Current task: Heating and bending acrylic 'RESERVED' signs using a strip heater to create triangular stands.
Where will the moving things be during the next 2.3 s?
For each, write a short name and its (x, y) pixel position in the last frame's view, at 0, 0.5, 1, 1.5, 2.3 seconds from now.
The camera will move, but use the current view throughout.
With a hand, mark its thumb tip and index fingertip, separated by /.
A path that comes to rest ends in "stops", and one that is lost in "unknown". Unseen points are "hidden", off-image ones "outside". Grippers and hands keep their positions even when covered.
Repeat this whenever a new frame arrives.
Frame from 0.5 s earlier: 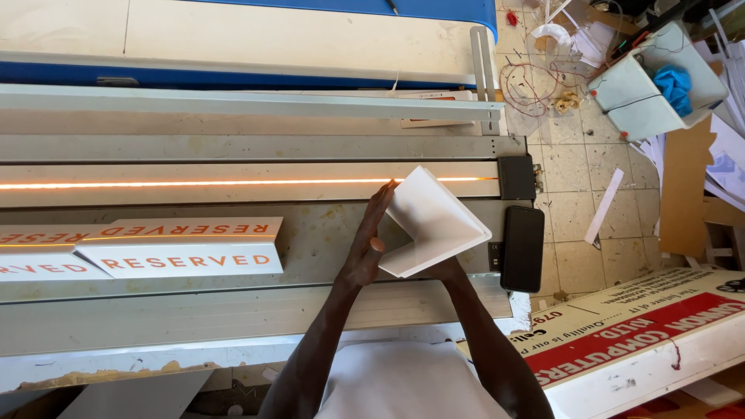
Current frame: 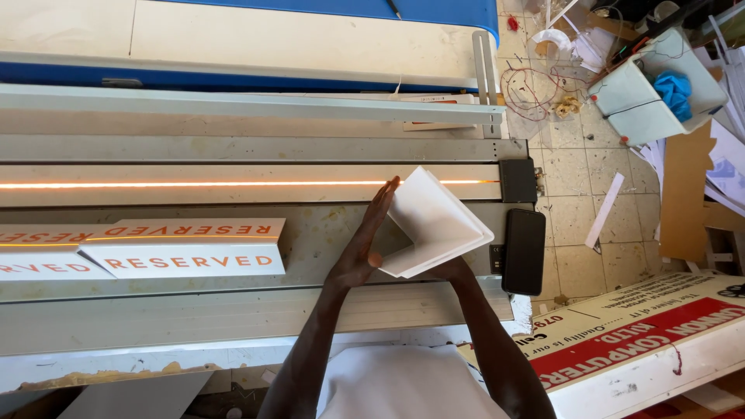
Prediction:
white folded acrylic RESERVED sign: (433, 223) (427, 202) (373, 185) (420, 236) (461, 253)
left hand: (373, 269)/(394, 186) (389, 275)/(395, 187) (355, 178)/(392, 164) (385, 213)/(433, 202) (423, 343)/(435, 316)
right hand: (402, 257)/(410, 216) (397, 261)/(401, 226) (448, 281)/(449, 204) (484, 253)/(484, 234) (500, 221)/(496, 204)

